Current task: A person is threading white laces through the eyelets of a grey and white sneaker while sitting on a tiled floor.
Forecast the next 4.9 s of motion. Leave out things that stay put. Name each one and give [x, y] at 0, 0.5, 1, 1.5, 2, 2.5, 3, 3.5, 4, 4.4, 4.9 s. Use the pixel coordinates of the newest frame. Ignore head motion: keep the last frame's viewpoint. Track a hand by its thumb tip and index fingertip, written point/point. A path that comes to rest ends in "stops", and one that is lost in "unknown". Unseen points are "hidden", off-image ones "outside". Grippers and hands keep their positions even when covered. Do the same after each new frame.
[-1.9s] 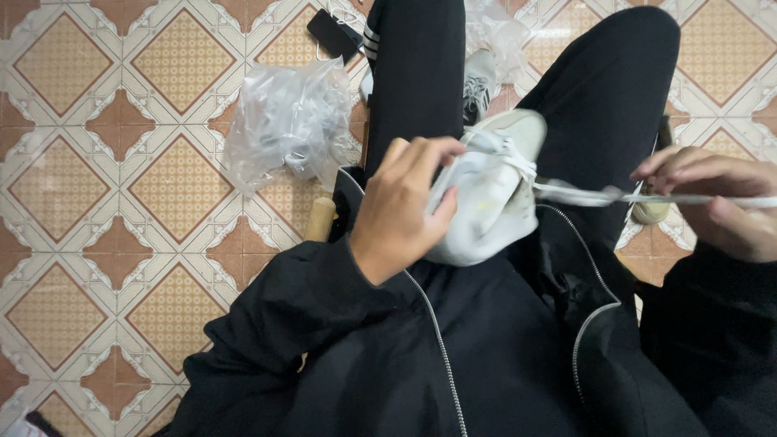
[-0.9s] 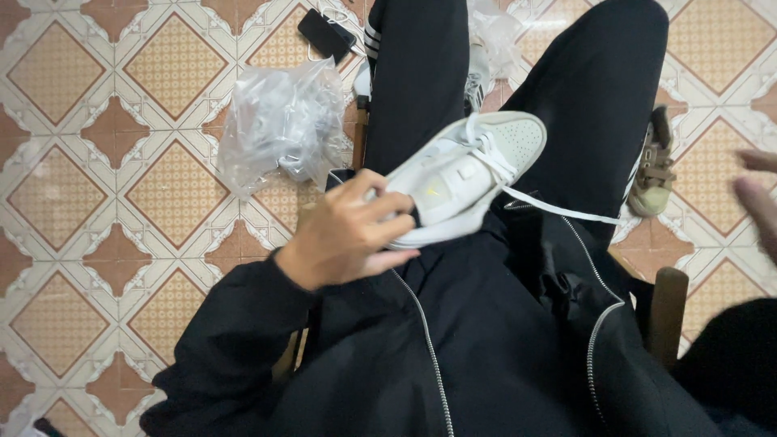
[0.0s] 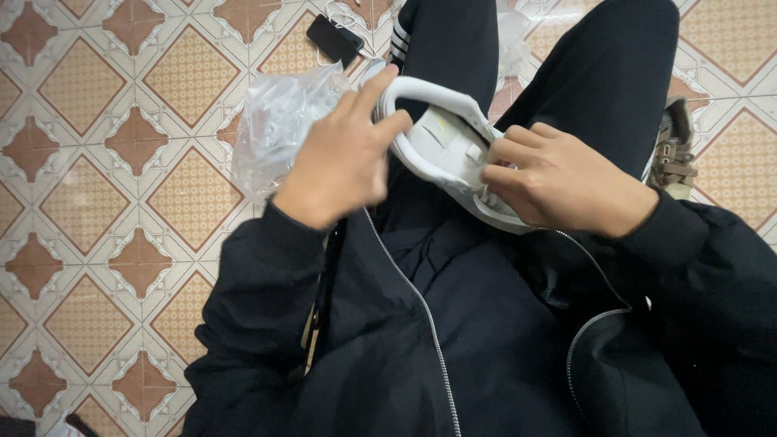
white shoelace: [488, 194] [487, 200] [498, 168] [497, 163] [498, 170] [477, 195] [482, 202] [486, 198] [475, 213] [474, 226] [473, 229]
left hand: [369, 151]/[393, 126] [451, 190]/[393, 118] [458, 170]/[393, 136] [460, 174]/[399, 127] [461, 163]/[395, 127] [458, 163]/[393, 123] [462, 167]/[395, 121] [464, 167]/[397, 126] [460, 167]/[400, 120] stops
right hand: [503, 186]/[492, 174] [510, 200]/[491, 182] [477, 218]/[488, 179] [510, 151]/[531, 163] [508, 157]/[505, 187] [449, 283]/[477, 286] [492, 150]/[505, 144] [492, 155]/[490, 161] [458, 295]/[453, 301] [449, 396]/[451, 394] [482, 154]/[496, 158]

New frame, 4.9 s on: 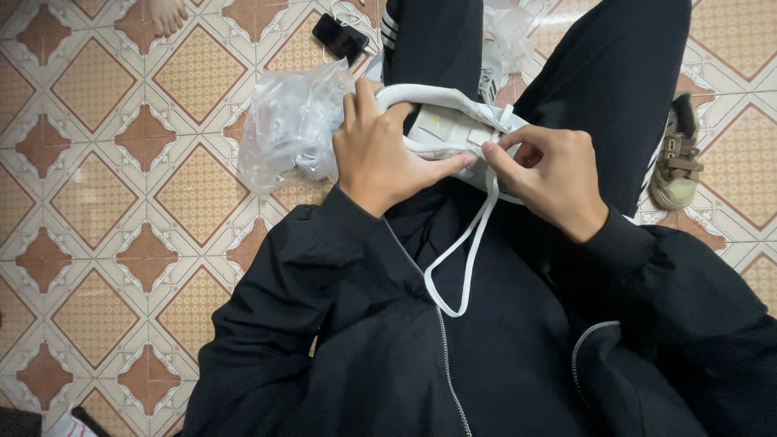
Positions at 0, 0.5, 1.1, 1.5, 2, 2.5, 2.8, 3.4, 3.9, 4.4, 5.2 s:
grey and white sneaker: [467, 138] [474, 139] [476, 145] [464, 158] [473, 154] [455, 142] [451, 144] [464, 151] [453, 143] [466, 149] [455, 142]
white shoelace: [481, 221] [476, 217] [475, 218] [462, 227] [479, 256] [472, 251] [468, 250] [474, 219] [476, 245] [492, 199] [478, 241]
left hand: [470, 157]/[406, 111] [466, 154]/[405, 110] [462, 156]/[407, 106] [459, 154]/[416, 116] [456, 132]/[417, 105] [446, 161]/[417, 103] [446, 170]/[413, 104] stops
right hand: [488, 148]/[502, 152] [480, 207]/[475, 216] [477, 246]/[475, 244] [466, 283]/[473, 289] [592, 326]/[598, 326] [492, 184]/[476, 171] [496, 190]/[488, 180] [545, 107]/[552, 102] [504, 190]/[478, 176] [663, 54]/[663, 35] [506, 166]/[493, 160]

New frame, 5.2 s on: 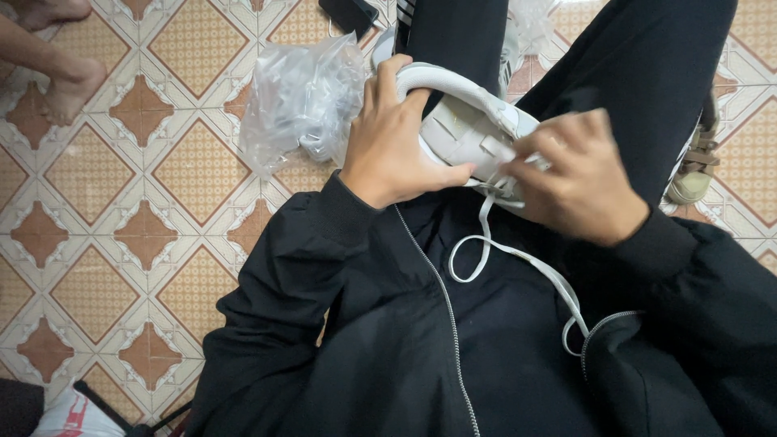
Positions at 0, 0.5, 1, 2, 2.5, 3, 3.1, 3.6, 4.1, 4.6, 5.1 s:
grey and white sneaker: [474, 134] [488, 144] [490, 147] [485, 151] [485, 169] [490, 161] [509, 138] [494, 131] [490, 124] [497, 125] [494, 115]
white shoelace: [490, 238] [508, 189] [509, 194] [528, 182] [498, 235] [503, 229] [512, 206] [498, 215] [500, 207] [505, 240] [523, 192]
left hand: [463, 167]/[432, 88] [465, 169]/[438, 90] [470, 167]/[437, 95] [477, 141]/[438, 100] [454, 128]/[448, 103] [475, 99]/[465, 92] [467, 81]/[452, 71] [454, 79]/[442, 72] [444, 71]/[434, 62] [441, 69]/[428, 59] [442, 62]/[427, 58]
right hand: [524, 161]/[511, 154] outside/[762, 22] [589, 142]/[580, 129] [493, 231]/[502, 225] [510, 194]/[544, 201] [518, 203]/[530, 224] [498, 247]/[517, 260] [520, 168]/[497, 192] [515, 238]/[447, 256] [475, 398]/[452, 368] [637, 423]/[631, 292]

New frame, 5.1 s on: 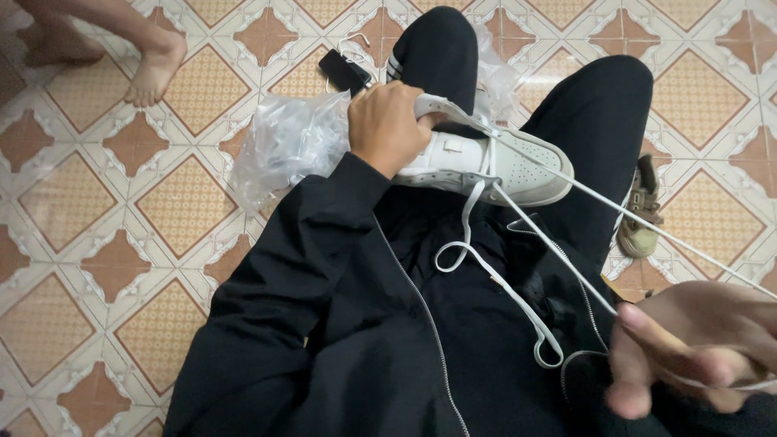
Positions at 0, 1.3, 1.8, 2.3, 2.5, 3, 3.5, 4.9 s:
grey and white sneaker: [476, 158] [461, 157] [470, 159] [471, 154] [465, 161] [471, 169] [476, 184] [471, 176]
white shoelace: [504, 218] [488, 249] [482, 236] [496, 269] stops
left hand: [434, 114]/[420, 110] [435, 122]/[420, 111] [432, 119]/[415, 111] [430, 121]/[421, 110] [438, 124]/[428, 114] [435, 128]/[443, 130] [440, 131]/[449, 136] [441, 131]/[451, 136]
right hand: [617, 424]/[599, 302] [484, 154]/[504, 155] [516, 347]/[534, 346] [507, 209]/[511, 212] [507, 179]/[488, 162] [538, 180]/[522, 174] [532, 157]/[532, 159] [506, 200]/[498, 185]

